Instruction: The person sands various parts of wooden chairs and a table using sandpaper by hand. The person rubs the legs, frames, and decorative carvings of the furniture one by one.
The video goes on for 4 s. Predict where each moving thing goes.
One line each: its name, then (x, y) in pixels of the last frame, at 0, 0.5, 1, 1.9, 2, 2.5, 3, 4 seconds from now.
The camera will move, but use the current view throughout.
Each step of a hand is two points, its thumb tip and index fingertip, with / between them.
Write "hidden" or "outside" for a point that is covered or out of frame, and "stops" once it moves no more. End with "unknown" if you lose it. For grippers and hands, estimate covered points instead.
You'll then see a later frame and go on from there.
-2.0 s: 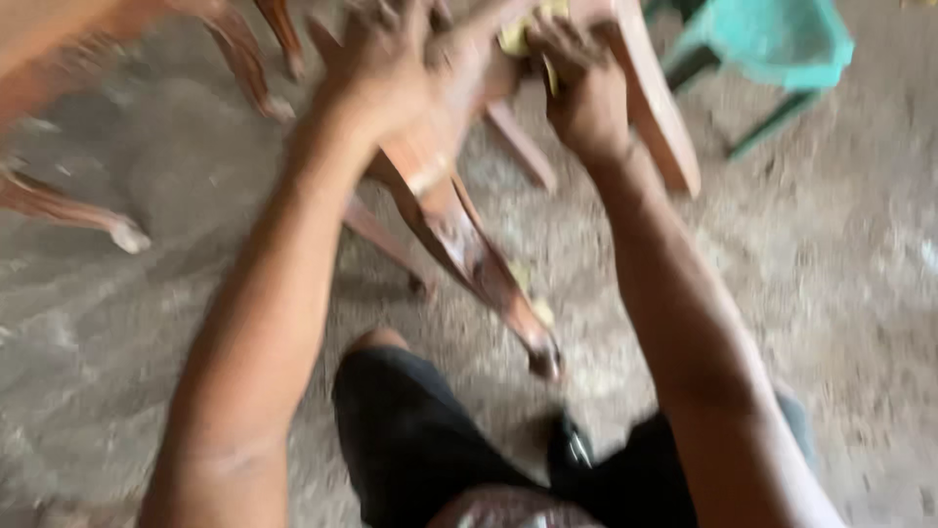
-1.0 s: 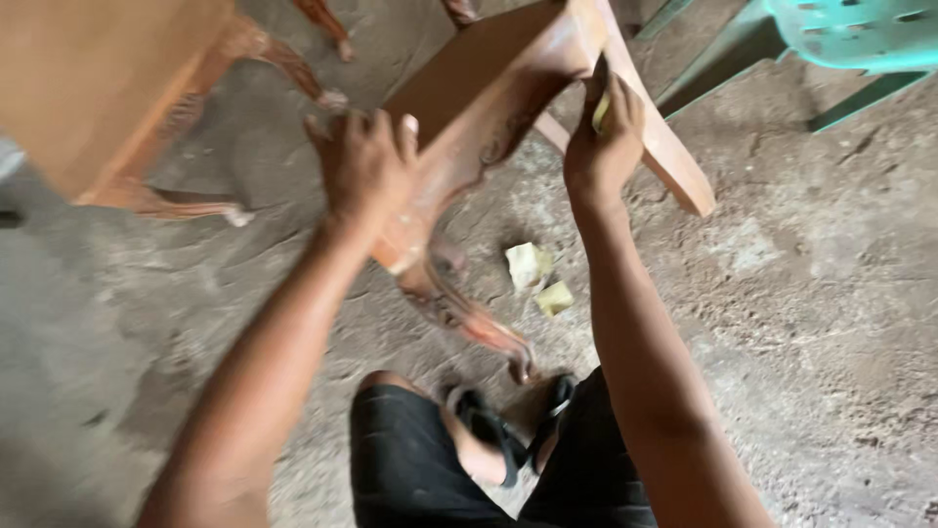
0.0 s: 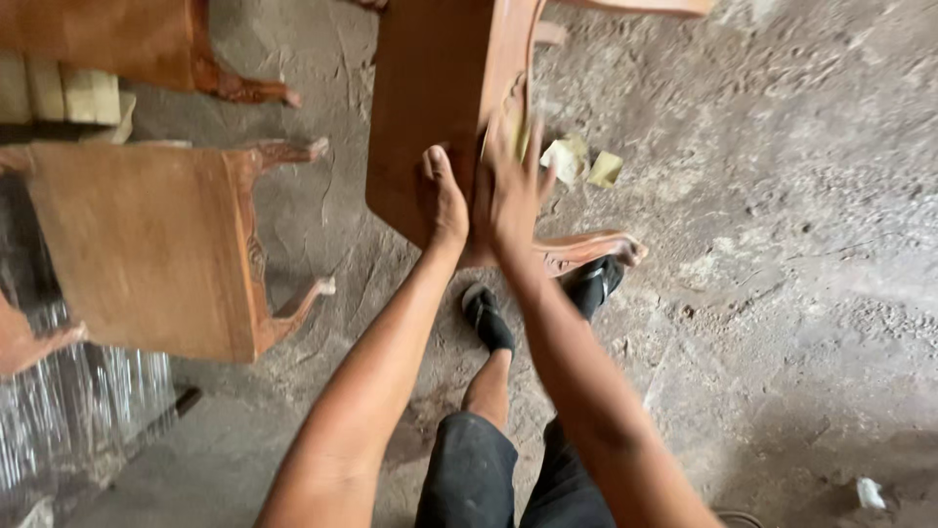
carved wooden chair: (462, 95) (454, 101) (458, 106) (448, 123) (442, 117) (451, 112) (452, 112) (437, 98)
folded yellow sandpaper: (511, 125) (521, 94) (502, 149) (531, 32) outside (519, 55) (520, 105) (489, 130)
left hand: (442, 152)/(451, 149) (454, 146)/(443, 148) (469, 142)/(436, 142) (470, 148)/(427, 149) (470, 147)/(425, 148) (477, 155)/(433, 154) (473, 150)/(429, 150) (454, 133)/(413, 133)
right hand: (483, 183)/(491, 145) (482, 121)/(496, 86) (483, 165)/(493, 126) (507, 55)/(515, 19) (493, 15)/outside (500, 82)/(502, 51) (520, 119)/(517, 93) (477, 154)/(487, 118)

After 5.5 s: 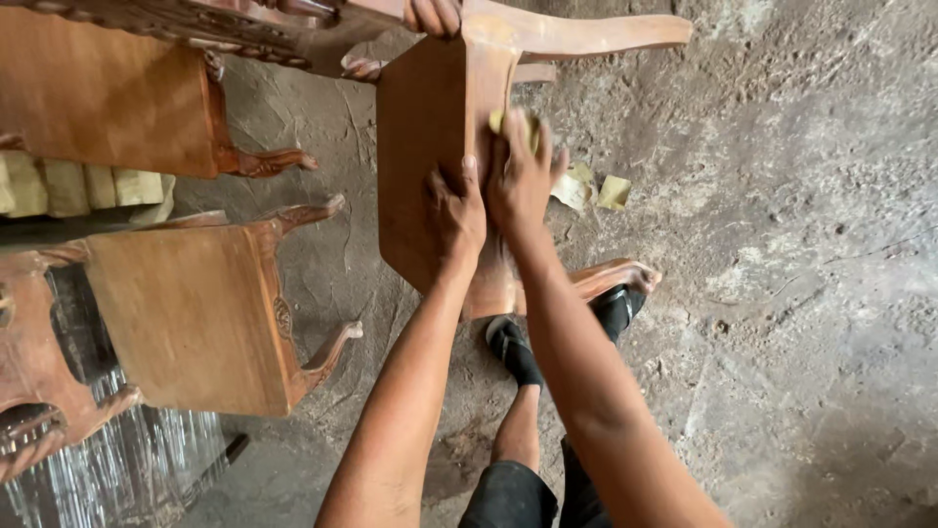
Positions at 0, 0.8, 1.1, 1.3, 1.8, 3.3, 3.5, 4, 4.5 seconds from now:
carved wooden chair: (444, 132) (445, 134) (451, 136) (446, 133) (440, 110) (460, 86) stops
folded yellow sandpaper: (513, 128) (548, 212) (516, 191) (537, 192) (498, 200) (556, 237) (618, 222) (577, 237) (671, 246)
left hand: (471, 155)/(433, 157) (464, 164)/(429, 162) (469, 162)/(436, 161) (463, 149)/(428, 149) (448, 142)/(416, 142) (459, 122)/(422, 112) (450, 123)/(417, 113) (448, 122)/(419, 118) (442, 121)/(420, 116)
right hand: (499, 149)/(508, 118) (531, 213)/(529, 188) (502, 202)/(501, 173) (537, 206)/(528, 198) (475, 244)/(477, 205) (555, 254)/(549, 242) (585, 232)/(585, 216) (568, 251)/(584, 232) (656, 258)/(646, 260)

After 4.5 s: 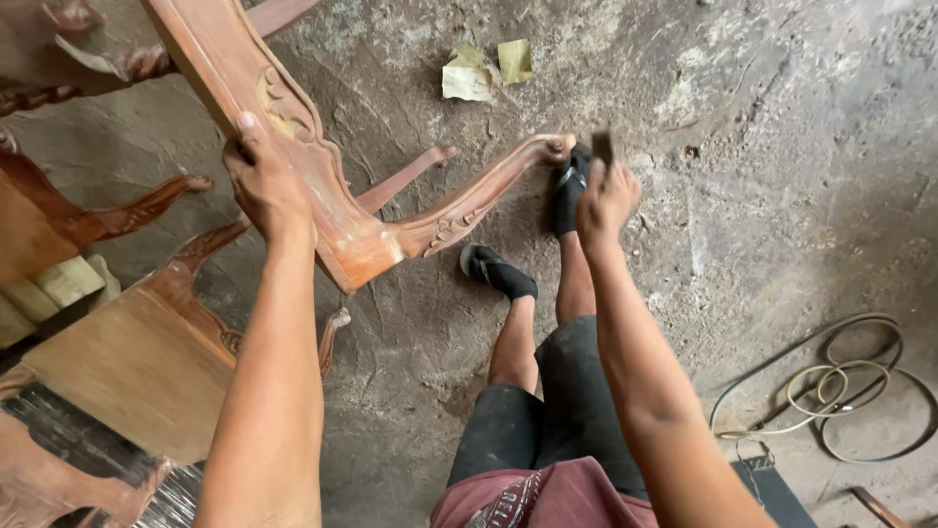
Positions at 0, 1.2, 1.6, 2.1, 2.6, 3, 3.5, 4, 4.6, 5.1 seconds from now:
carved wooden chair: (249, 88) (242, 96) (255, 104) (264, 104) (266, 103) (262, 110) (264, 121) (267, 136) (296, 150) (316, 158)
folded yellow sandpaper: (602, 148) (606, 162) (565, 150) (553, 148) (628, 146) (568, 216) (600, 217) (617, 187) (551, 165) (509, 162)
left hand: (243, 127)/(245, 134) (236, 121)/(233, 129) (246, 123)/(244, 132) (249, 122)/(247, 130) (254, 128)/(245, 138) (246, 126)/(250, 134) (261, 141)/(260, 149) (260, 147)/(264, 155) (264, 153)/(259, 162) (227, 150)/(213, 157)
right hand: (590, 169)/(587, 176) (588, 168)/(588, 177) (560, 161)/(560, 155) (546, 170)/(540, 149) (620, 162)/(614, 155) (571, 215)/(581, 198) (593, 218)/(594, 190) (600, 194)/(617, 179) (547, 176)/(552, 181) (500, 184)/(487, 173)

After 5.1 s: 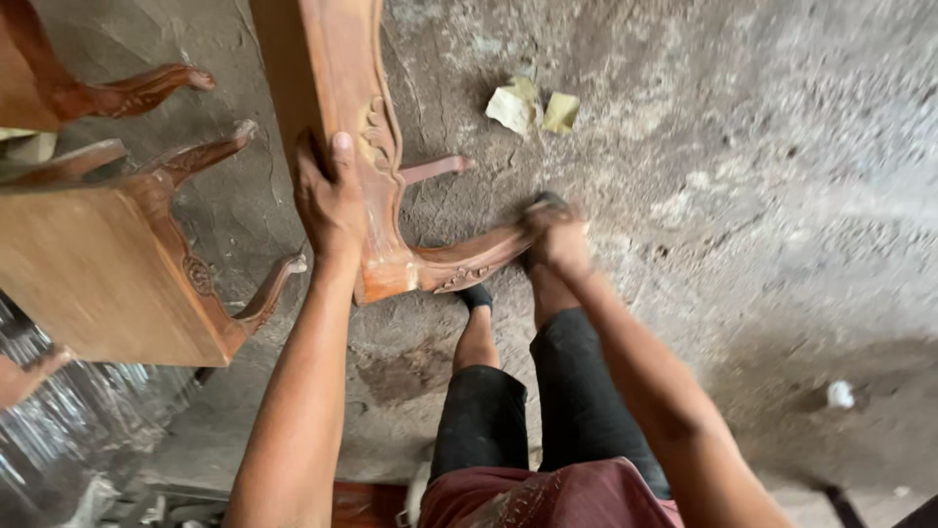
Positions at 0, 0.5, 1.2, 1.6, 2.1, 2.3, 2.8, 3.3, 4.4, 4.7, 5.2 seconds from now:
carved wooden chair: (340, 103) (397, 138) (433, 103) (458, 82) (462, 58) (422, 113) (388, 133) (388, 133) (302, 125) (288, 115) (278, 129)
folded yellow sandpaper: (545, 210) (497, 154) outside (376, 42) (554, 196) (603, 203) (930, 256) (799, 102) outside outside outside
left hand: (341, 134)/(307, 121) (340, 175)/(323, 172) (369, 164)/(341, 159) (386, 158)/(354, 152) (398, 174)/(353, 155) (447, 243)/(391, 236) outside/(825, 226) (784, 111)/(782, 86) outside outside outside
right hand: (532, 225)/(523, 210) (494, 163)/(489, 154) outside (391, 71)/(373, 43) (575, 204)/(567, 195) (620, 217)/(600, 205) outside/(932, 259) (804, 83)/(794, 58) outside outside outside

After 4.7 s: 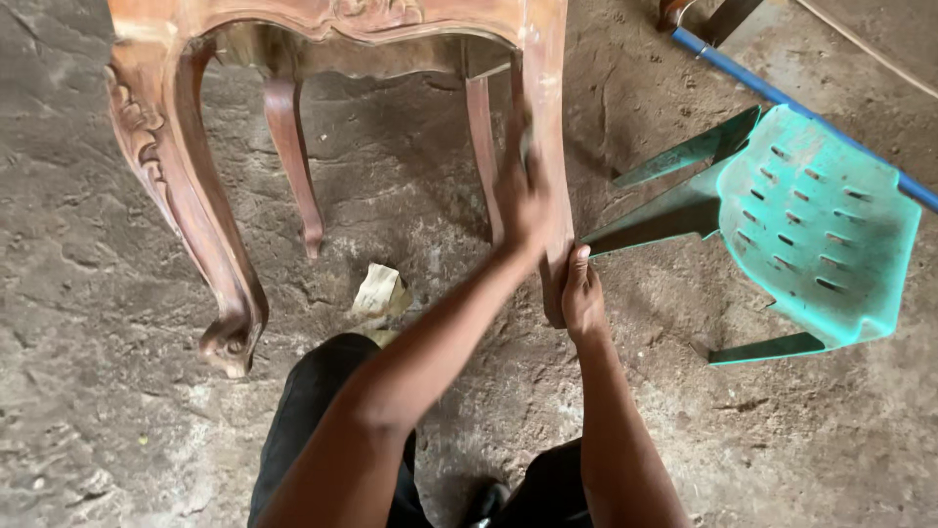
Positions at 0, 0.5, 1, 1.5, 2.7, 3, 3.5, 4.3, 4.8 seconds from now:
carved wooden chair: (359, 22) (345, 7) outside outside outside outside outside (340, 11) (384, 21)
folded yellow sandpaper: (520, 110) (537, 32) (525, 75) (542, 169) (547, 53) (544, 79) (546, 19) outside outside
left hand: (545, 153)/(543, 125) (553, 92)/(575, 62) (535, 133)/(563, 111) (568, 188)/(577, 158) (555, 74)/(555, 33) (555, 98)/(569, 61) (558, 56)/(586, 16) outside outside
right hand: (587, 249)/(564, 255) (594, 241)/(574, 249) (582, 230)/(563, 248) (595, 224)/(567, 247) (592, 231)/(567, 238) (592, 229)/(565, 247) (592, 228)/(564, 248) (583, 233)/(568, 237) (583, 233)/(564, 244)

